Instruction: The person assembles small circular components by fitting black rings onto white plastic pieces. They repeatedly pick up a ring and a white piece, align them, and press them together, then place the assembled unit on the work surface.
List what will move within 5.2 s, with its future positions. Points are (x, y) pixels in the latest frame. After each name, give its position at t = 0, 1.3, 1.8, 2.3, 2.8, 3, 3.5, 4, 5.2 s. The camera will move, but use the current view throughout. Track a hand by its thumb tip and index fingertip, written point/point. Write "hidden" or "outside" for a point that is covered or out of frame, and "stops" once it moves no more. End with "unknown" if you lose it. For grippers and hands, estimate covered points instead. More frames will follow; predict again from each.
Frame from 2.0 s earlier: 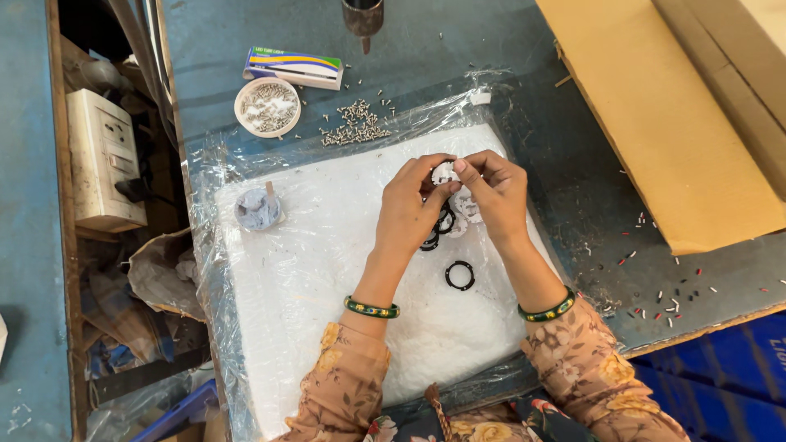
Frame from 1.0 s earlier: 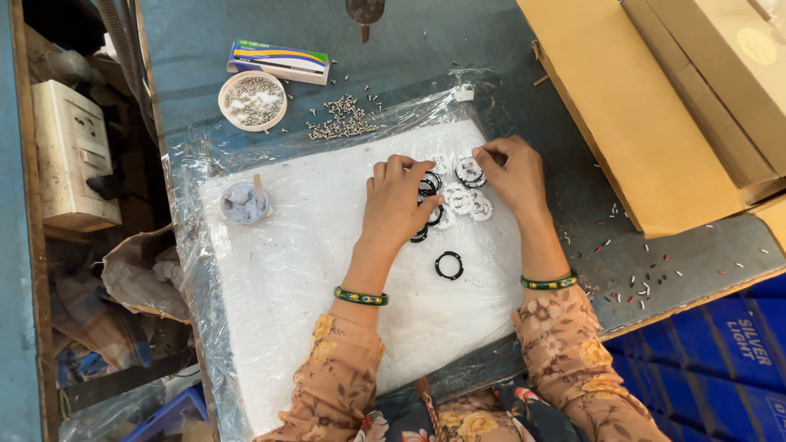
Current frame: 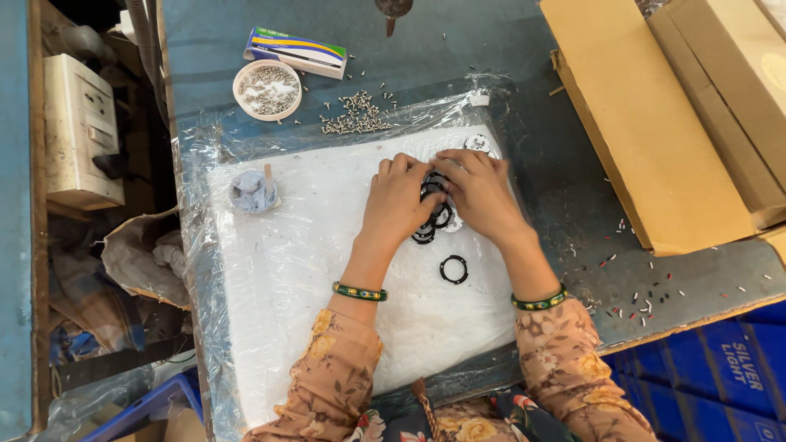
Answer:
white plastic disc: hidden (443, 163) (427, 159) (420, 154) (463, 164) (480, 150) (459, 171) (474, 160) (468, 171)
black plastic ring: hidden (436, 206) (438, 209) (440, 179) (440, 179) (440, 179) (439, 183) (458, 160) (452, 164)
left hand: (440, 199)/(429, 167) (434, 158)/(442, 148) (419, 150)/(428, 140) (413, 148)/(414, 134) (440, 164)/(435, 145) (442, 190)/(426, 154) (439, 185)/(435, 171) (443, 164)/(455, 165) (440, 170)/(451, 143)
right hand: (450, 185)/(434, 164) (447, 179)/(460, 172) (448, 211)/(452, 203) (448, 182)/(456, 162) (454, 182)/(463, 148) (472, 165)/(495, 124) (444, 187)/(455, 153) (462, 177)/(475, 145) (451, 191)/(473, 148)

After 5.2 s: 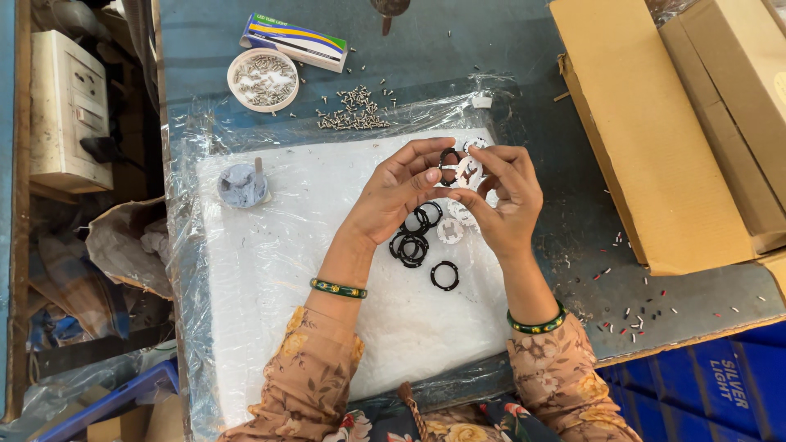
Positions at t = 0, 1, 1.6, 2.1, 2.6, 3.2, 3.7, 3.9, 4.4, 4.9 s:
white plastic disc: (467, 173) (474, 166) (476, 164) (460, 175) (477, 167) (484, 164) (483, 168) (458, 187) (451, 194) (451, 195)
black plastic ring: (450, 166) (444, 163) (445, 164) (451, 172) (447, 166) (442, 163) (439, 163) (445, 181) (446, 190) (447, 194)
left hand: (437, 171)/(450, 144) (429, 169)/(442, 140) (432, 170)/(443, 141) (436, 177)/(450, 150) (425, 166)/(448, 140) (419, 161)/(440, 140) (423, 171)/(444, 135) (428, 173)/(454, 159) (430, 180)/(455, 172) (431, 182)/(455, 174)
right hand: (448, 193)/(472, 150) (458, 184)/(478, 152) (463, 183)/(478, 147) (447, 190)/(461, 159) (470, 183)/(479, 160) (479, 181)/(485, 162) (475, 188)/(487, 157) (447, 206)/(461, 175) (446, 208)/(452, 181) (447, 210)/(450, 183)

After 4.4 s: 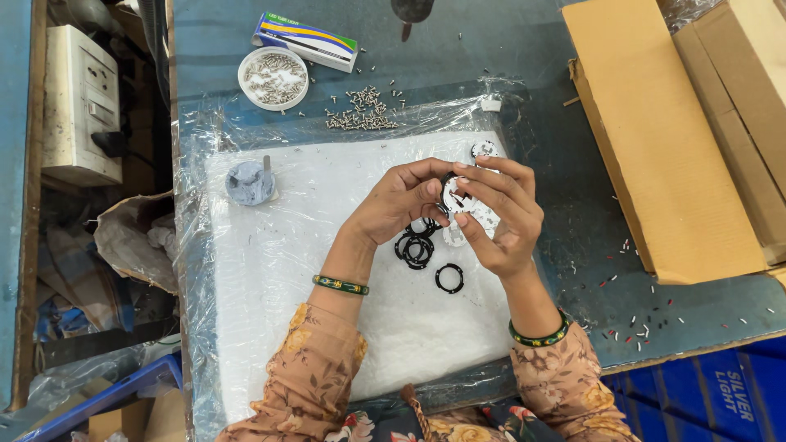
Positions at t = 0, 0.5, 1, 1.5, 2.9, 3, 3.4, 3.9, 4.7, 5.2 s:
white plastic disc: (458, 195) (458, 196) (458, 197) (457, 199) (459, 176) (461, 178) (470, 165) (462, 169) stops
black plastic ring: (453, 192) (455, 195) (454, 196) (455, 199) (459, 174) (461, 175) (470, 165) (462, 167) stops
left hand: (438, 181)/(462, 173) (438, 183)/(462, 175) (437, 182)/(464, 177) (440, 186)/(462, 179) (453, 178)/(460, 163) (454, 179)/(463, 160) (454, 174)/(455, 152) (456, 181)/(456, 157) (451, 178)/(453, 156) (449, 174)/(447, 163)
right hand: (453, 209)/(460, 182) (453, 211)/(457, 184) (457, 213)/(459, 183) (455, 214)/(455, 187) (470, 173)/(475, 166) (469, 172)/(475, 165) (482, 164)/(481, 151) (468, 174)/(473, 159) stops

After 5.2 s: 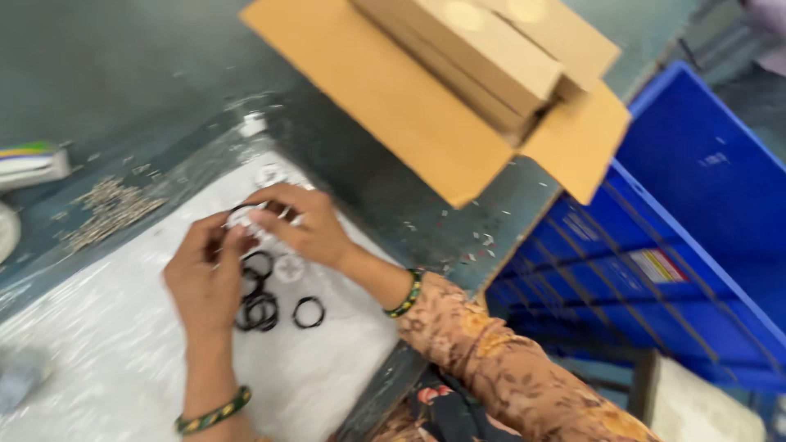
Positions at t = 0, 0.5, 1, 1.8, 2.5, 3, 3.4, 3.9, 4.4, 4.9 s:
white plastic disc: (243, 221) (243, 221) (240, 226) (241, 225) (240, 228) (327, 151) (283, 194) (279, 200) stops
black plastic ring: (243, 219) (242, 220) (239, 224) (240, 224) (239, 226) (327, 151) (284, 195) (279, 200) stops
black plastic ring: (257, 265) (257, 265) (257, 265) (257, 265) (257, 265) (257, 265) (257, 265) (251, 269) (253, 252) (238, 238)
left hand: (238, 229)/(230, 219) (239, 228)/(231, 221) (233, 226)/(222, 224) (228, 223)/(222, 218) (225, 223)/(220, 220) (214, 230)/(206, 219) (242, 250)/(224, 238) (258, 278)/(238, 261) (247, 255)/(240, 243) (233, 243)/(231, 234)
right hand: (257, 219)/(254, 204) (253, 215)/(248, 203) (250, 219)/(246, 208) (247, 221)/(241, 208) (248, 222)/(245, 210) (329, 143)/(323, 138) (286, 188)/(281, 171) (275, 195)/(270, 185) outside outside

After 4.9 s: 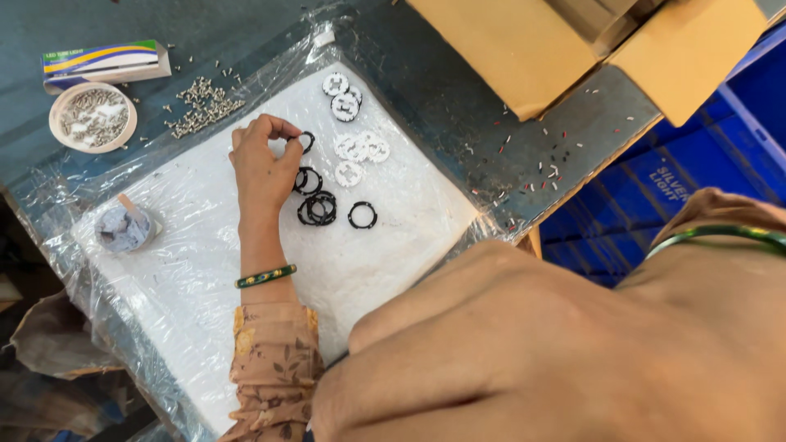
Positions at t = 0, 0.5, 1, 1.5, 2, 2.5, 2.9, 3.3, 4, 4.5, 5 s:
black plastic ring: (301, 142) (300, 149) (299, 147) (307, 136) (313, 145) (330, 137) (345, 114) (358, 114) (357, 113) (363, 107) (360, 127)
white plastic disc: (348, 173) (348, 173) (348, 173) (348, 173) (348, 173) (348, 173) (348, 173) (320, 155) (312, 149) (310, 154) (303, 156)
left hand: (296, 145)/(295, 137) (293, 149)/(291, 141) (291, 143)/(287, 138) (297, 138)/(290, 126) (303, 149)/(300, 142) (318, 145)/(314, 135) (325, 158)/(312, 135) (326, 162)/(317, 148) (304, 166)/(306, 153) (320, 168)/(308, 145) (311, 159)/(303, 142)

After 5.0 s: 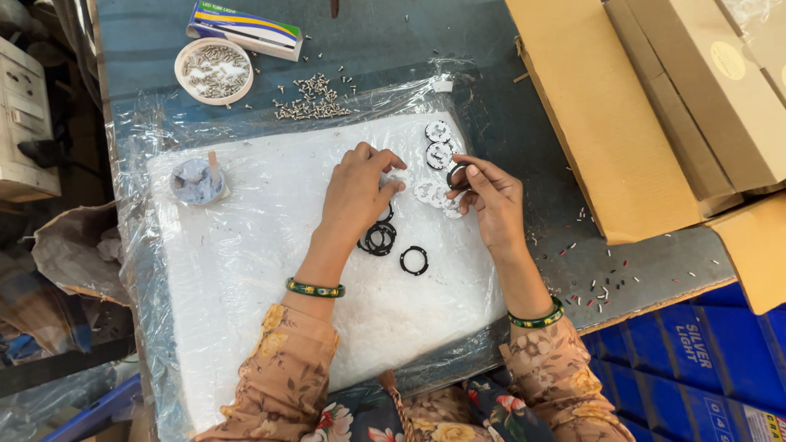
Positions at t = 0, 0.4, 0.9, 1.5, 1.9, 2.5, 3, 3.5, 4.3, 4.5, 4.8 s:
black plastic ring: (459, 177) (464, 179) (464, 176) (448, 185) (467, 174) (425, 145) (403, 142) (400, 144) stops
white plastic disc: (393, 179) (392, 171) (392, 157) (438, 181) (457, 164) (416, 134) (401, 151) (396, 160) (425, 141) stops
left hand: (401, 186)/(401, 168) (392, 169)/(396, 160) (392, 160)/(394, 146) (434, 178)/(432, 169) (453, 182)/(454, 158) (407, 141)/(406, 126) (396, 137)/(399, 124) (395, 135)/(395, 126) (380, 135)/(395, 119) stops
right hand: (471, 168)/(456, 161) (474, 169)/(460, 162) (475, 170)/(460, 159) (458, 180)/(446, 178) (481, 163)/(465, 165) (442, 136)/(429, 138) (420, 155)/(415, 152) (416, 163)/(416, 154) (438, 135)/(433, 120) (435, 136)/(430, 121) (423, 146)/(427, 122)

